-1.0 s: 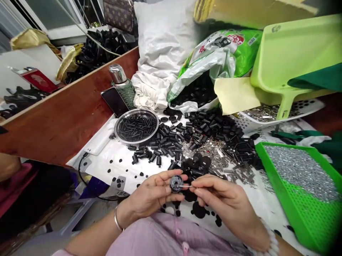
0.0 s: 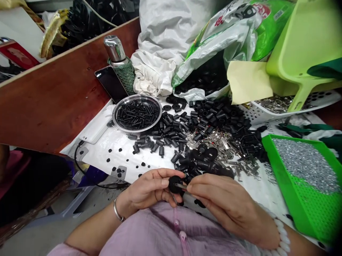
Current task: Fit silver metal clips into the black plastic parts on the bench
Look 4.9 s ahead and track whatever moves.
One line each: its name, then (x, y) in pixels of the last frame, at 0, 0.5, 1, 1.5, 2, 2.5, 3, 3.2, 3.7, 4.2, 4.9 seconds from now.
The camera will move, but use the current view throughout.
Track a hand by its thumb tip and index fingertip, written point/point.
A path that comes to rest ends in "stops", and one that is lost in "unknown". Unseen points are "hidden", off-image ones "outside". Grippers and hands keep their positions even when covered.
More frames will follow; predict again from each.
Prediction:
round black plastic cap: (175, 185) (180, 180) (177, 172) (181, 176) (178, 179) (178, 178) (180, 182) (176, 180) (177, 179) (179, 181) (182, 174)
silver metal clip: (183, 187) (184, 179) (185, 172) (176, 175) hidden hidden hidden hidden hidden (182, 183) hidden
left hand: (171, 182)/(184, 175) (178, 174)/(184, 175) (178, 177)/(181, 167) (181, 181)/(184, 170) (175, 181)/(181, 187) (175, 178)/(178, 186) (175, 181)/(176, 189) (172, 179)/(173, 187) (174, 178)/(179, 182) (175, 176)/(185, 178) (174, 174)/(176, 168)
right hand: (202, 194)/(186, 192) (192, 185)/(183, 183) (192, 175)/(190, 173) (191, 182)/(185, 179) (186, 181)/(181, 180) (175, 189)/(175, 169) (176, 192)/(175, 175) (173, 186)/(173, 171) (175, 187)/(175, 168) (187, 190)/(185, 178) (191, 178)/(187, 175)

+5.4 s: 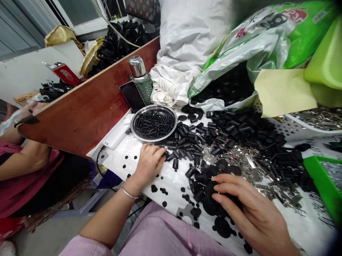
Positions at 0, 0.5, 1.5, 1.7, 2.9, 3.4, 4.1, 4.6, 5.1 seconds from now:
round black plastic cap: (212, 191) (210, 190) (193, 190) (195, 191) (191, 184) (195, 189) (195, 193) (194, 197) (186, 184)
black plastic cylinder housing: hidden (168, 156) (186, 187) (188, 185) (186, 183) (189, 187) (189, 190) (189, 194) (182, 184)
left hand: (164, 157)/(167, 151) (167, 160)/(167, 153) (185, 174)/(193, 180) (186, 174)/(195, 173) (186, 168)/(196, 164) (189, 172)/(201, 169) (191, 175)/(203, 174) (191, 178)/(204, 174) (179, 169)/(187, 157)
right hand: (218, 195)/(214, 190) (217, 193)/(214, 189) (203, 198)/(198, 194) (203, 195)/(196, 193) (199, 194)/(187, 176) (198, 202)/(190, 180) (193, 212)/(189, 180) (199, 205)/(188, 182) (185, 195)/(183, 166)

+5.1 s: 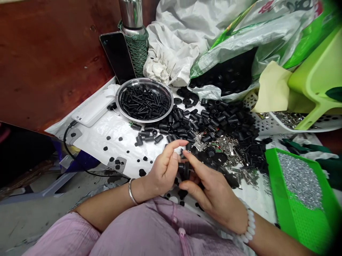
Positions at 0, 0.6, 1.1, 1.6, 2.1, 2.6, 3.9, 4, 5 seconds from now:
round black plastic cap: (185, 171) (190, 177) (194, 165) (195, 164) (191, 172) (190, 166) (178, 145) (178, 145) (173, 141)
black plastic cylinder housing: (181, 171) (186, 175) (185, 168) (185, 162) (185, 172) (184, 165) (183, 149) (183, 148) (176, 146)
left hand: (177, 155)/(186, 143) (184, 169)/(197, 156) (188, 162)/(196, 144) (184, 163)/(188, 160) (183, 168)/(181, 176) (181, 158)/(180, 172) (176, 150)/(180, 136) (177, 149)/(180, 138) (170, 147)/(174, 131)
right hand: (184, 182)/(184, 153) (189, 189)/(185, 164) (191, 172)/(185, 151) (194, 174)/(192, 149) (195, 181)/(185, 156) (194, 173)/(187, 152) (189, 153)/(183, 144) (191, 153)/(183, 143) (179, 139)/(177, 156)

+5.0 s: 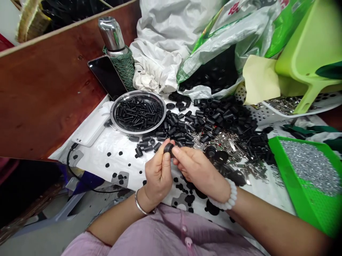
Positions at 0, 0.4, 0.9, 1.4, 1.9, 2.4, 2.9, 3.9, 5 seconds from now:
round black plastic cap: (168, 149) (177, 155) (188, 171) (193, 182) (197, 181) (199, 192) (197, 188) (203, 194) (188, 164)
silver metal clip: hidden hidden (185, 166) (195, 180) (199, 178) (201, 189) (198, 186) (198, 188) hidden
black plastic cylinder housing: (173, 154) (184, 163) hidden hidden hidden hidden hidden hidden (196, 170)
left hand: (167, 155)/(168, 139) (174, 161)/(179, 144) (192, 185)/(195, 154) (200, 201)/(204, 168) (206, 201)/(208, 168) (206, 214)/(213, 172) (211, 215)/(207, 166) (199, 197)/(218, 183) (187, 171)/(191, 153)
right hand: (174, 147)/(175, 164) (182, 148)/(180, 170) (193, 179)/(184, 175) (192, 192)/(185, 182) (192, 197)/(189, 186) (201, 217)/(196, 207) (194, 202)/(191, 185) (204, 194)/(198, 181) (195, 175)/(195, 160)

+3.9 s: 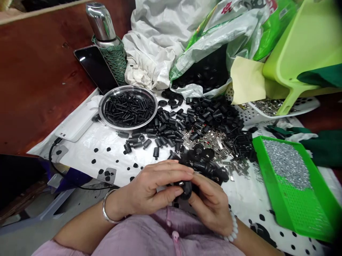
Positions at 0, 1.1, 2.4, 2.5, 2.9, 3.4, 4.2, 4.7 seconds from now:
round black plastic cap: (185, 188) (174, 160) (189, 179) (188, 183) (185, 179) hidden hidden hidden
silver metal clip: (181, 183) hidden (188, 175) (188, 179) hidden hidden hidden hidden
left hand: (181, 191)/(198, 178) (172, 167)/(178, 149) (191, 196)/(195, 156) (195, 204)/(203, 166) (189, 194)/(196, 164) (179, 167)/(184, 151) (160, 149)/(163, 139) (172, 149)/(176, 138)
right hand: (187, 189)/(182, 176) (180, 171)/(181, 156) (187, 185)/(178, 174) (187, 187)/(179, 174) (191, 188)/(185, 168) (246, 148)/(241, 144) (221, 135)/(224, 133) (219, 130)/(220, 125)

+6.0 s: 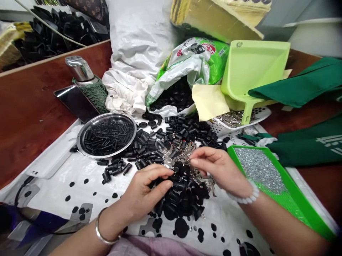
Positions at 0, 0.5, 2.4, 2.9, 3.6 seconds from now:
silver metal clip: (186, 161) (172, 176) hidden hidden (201, 174)
left hand: (169, 182)/(174, 173) (173, 177)/(170, 177) (158, 115)/(155, 111) (159, 118)/(156, 116) (178, 163)/(183, 155)
right hand: (191, 159)/(190, 161) (177, 183)/(174, 180) unknown

